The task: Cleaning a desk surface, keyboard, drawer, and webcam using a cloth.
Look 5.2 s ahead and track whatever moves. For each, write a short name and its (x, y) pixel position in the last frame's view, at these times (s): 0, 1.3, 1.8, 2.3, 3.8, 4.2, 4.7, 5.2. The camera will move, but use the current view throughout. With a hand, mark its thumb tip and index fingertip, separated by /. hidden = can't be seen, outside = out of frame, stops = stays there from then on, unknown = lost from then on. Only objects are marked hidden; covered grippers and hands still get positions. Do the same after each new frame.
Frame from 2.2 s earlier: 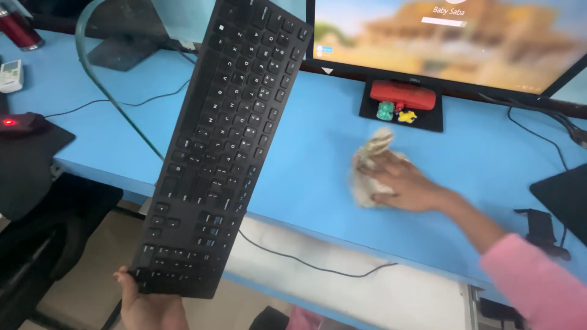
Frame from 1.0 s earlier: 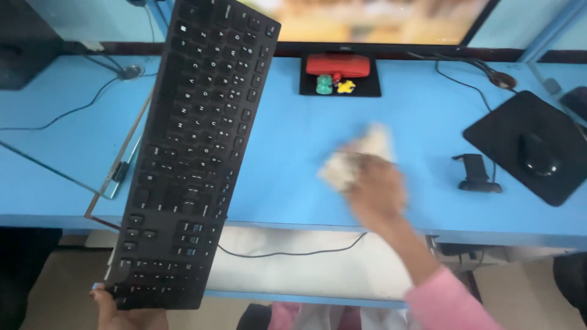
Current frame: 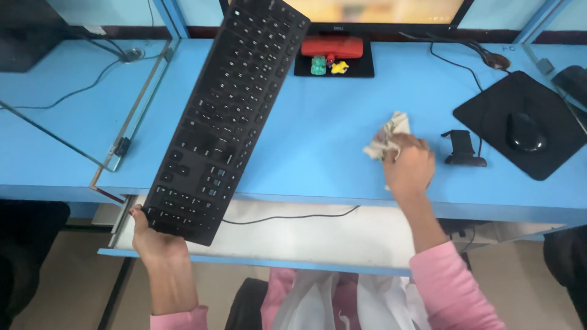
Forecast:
black keyboard: (225, 121) (205, 138) (200, 149) (228, 148) (342, 129) (335, 123) (330, 117) (325, 114)
beige patterned cloth: (391, 143) (306, 156) (437, 167) (326, 149) (456, 182) (440, 137) (290, 127) (329, 126)
left hand: (132, 212)/(144, 200) (139, 226)/(158, 214) (150, 241)/(157, 229) (146, 235)/(173, 209) (376, 165)/(395, 166) (222, 117)/(214, 117) (222, 136)/(219, 118) (262, 161)/(215, 117)
right hand: (386, 156)/(386, 144) (305, 178)/(293, 154) (440, 194)/(434, 172) (316, 150)/(327, 136) (457, 159)/(448, 168) (438, 124)/(437, 122) (281, 140)/(270, 129) (323, 136)/(315, 118)

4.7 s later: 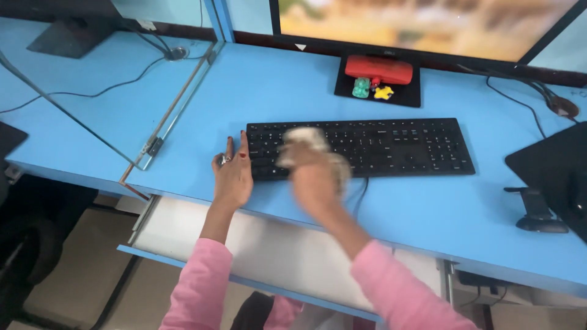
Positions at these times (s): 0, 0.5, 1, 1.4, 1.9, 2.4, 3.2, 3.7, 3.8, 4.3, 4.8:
beige patterned cloth: (314, 154) (356, 161) (306, 158) (371, 154) (277, 147) (388, 143) (280, 139) (405, 131) (405, 130) (287, 132) (285, 133)
left hand: (242, 154)/(242, 134) (279, 187)/(237, 134) (276, 185)/(241, 137) (279, 184)/(240, 135) (272, 180)/(250, 144) (278, 179)/(240, 135) (278, 181)/(241, 140) stops
right hand: (302, 167)/(292, 154) (348, 171)/(342, 151) (306, 162)/(296, 156) (355, 153)/(356, 148) (257, 145)/(258, 136) (378, 145)/(379, 136) (269, 139)/(265, 134) (392, 131)/(392, 125) (391, 130)/(394, 123) (274, 134)/(274, 126) (278, 132)/(277, 127)

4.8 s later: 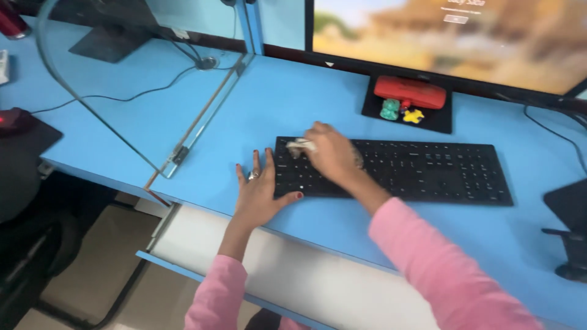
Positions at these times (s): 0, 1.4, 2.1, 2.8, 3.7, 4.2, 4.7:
black keyboard: (390, 171) (386, 169) (388, 173) (385, 169) (380, 174) stops
beige patterned cloth: (314, 149) (454, 159) (460, 169) (471, 195) (443, 162) (469, 185) (451, 149)
left hand: (303, 198)/(266, 151) (398, 201)/(387, 154) (432, 201)/(415, 149) (430, 199)/(406, 150) (423, 197)/(407, 149) stops
right hand: (307, 148)/(306, 143) (423, 156)/(424, 142) (453, 149)/(451, 132) (446, 200)/(445, 180) (457, 138)/(456, 135) (464, 202)/(459, 177) (441, 150)/(444, 126)

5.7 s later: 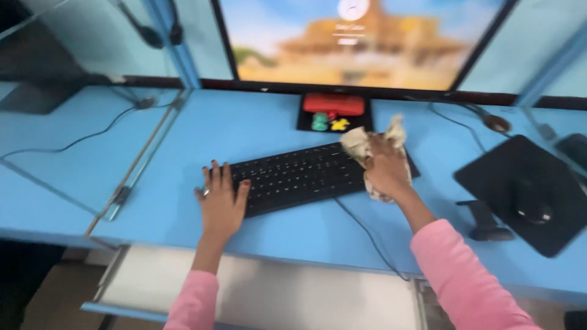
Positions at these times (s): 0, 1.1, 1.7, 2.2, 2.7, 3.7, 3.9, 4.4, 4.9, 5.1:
black keyboard: (314, 174) (314, 175) (315, 162) (334, 151) (320, 158) (325, 163) stops
beige patterned cloth: (376, 154) (303, 186) (412, 201) (319, 236) (280, 213) (323, 274) (338, 281) outside outside outside
white drawer with blue front: (261, 293) (261, 293) (261, 293) (261, 293) (261, 293) (261, 293) (261, 293) (261, 322) (274, 325) (278, 318)
left hand: (245, 182)/(222, 165) (190, 184)/(208, 164) (243, 200)/(219, 167) (259, 166)/(240, 149) (238, 186)/(229, 153) (196, 223)/(193, 202) (238, 317)/(237, 300) outside outside outside
right hand: (369, 164)/(371, 137) (310, 208)/(279, 198) (392, 215)/(404, 190) (340, 252)/(314, 239) (267, 235)/(265, 201) (336, 268)/(310, 266) (353, 283)/(333, 260) outside/(271, 323) outside/(300, 306) outside/(116, 326)

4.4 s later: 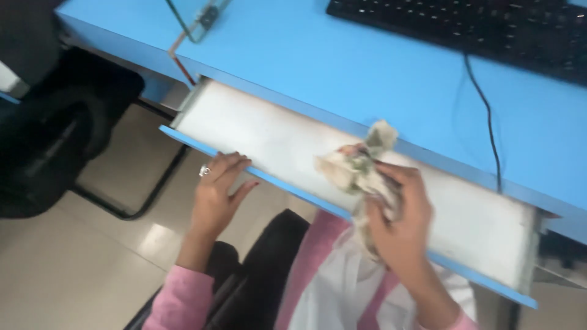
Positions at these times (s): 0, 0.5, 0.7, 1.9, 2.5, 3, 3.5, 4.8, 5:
beige patterned cloth: (362, 179) (407, 201) (242, 141) (512, 246) (274, 194) (432, 267) (245, 176) (449, 253) (498, 265)
white drawer with blue front: (344, 179) (344, 193) (343, 193) (323, 172) (322, 179) (324, 176) (339, 185) (354, 183) (354, 183)
left hand: (255, 181)/(246, 160) (168, 148)/(131, 132) (176, 149)/(164, 131) (177, 145)/(153, 131) (168, 148)/(145, 133) (176, 147)/(152, 130) (174, 153)/(154, 137) (342, 195)/(357, 152) (420, 244)/(442, 197)
right hand: (375, 195)/(382, 167) (411, 193)/(407, 169) (255, 136)/(222, 114) (555, 246)/(505, 231) (284, 221)/(265, 194) (458, 312)/(443, 290) (251, 204)/(245, 192) (473, 307)/(463, 301) (524, 326)/(520, 320)

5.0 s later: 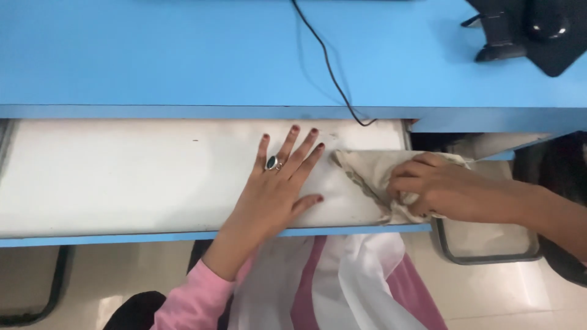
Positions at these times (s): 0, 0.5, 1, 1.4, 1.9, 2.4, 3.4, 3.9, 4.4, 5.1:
beige patterned cloth: (390, 181) (315, 165) (392, 138) (230, 149) (203, 151) (30, 195) (365, 147) (329, 165) (334, 129) (383, 149)
left hand: (319, 197)/(316, 145) (310, 187)/(285, 129) (314, 202)/(300, 150) (309, 203)/(281, 130) (268, 201)/(230, 127) (92, 174)/(55, 120) (314, 194)/(301, 136) (307, 194)/(300, 148) (313, 190)/(298, 133) (303, 178)/(301, 137)
right hand: (424, 221)/(421, 217) (334, 219)/(311, 195) (390, 158)/(373, 130) (257, 204)/(241, 174) (264, 162)/(248, 141) (104, 210)/(71, 184) (356, 178)/(352, 140) (357, 207)/(333, 182) (331, 135)/(332, 105) (414, 177)/(413, 157)

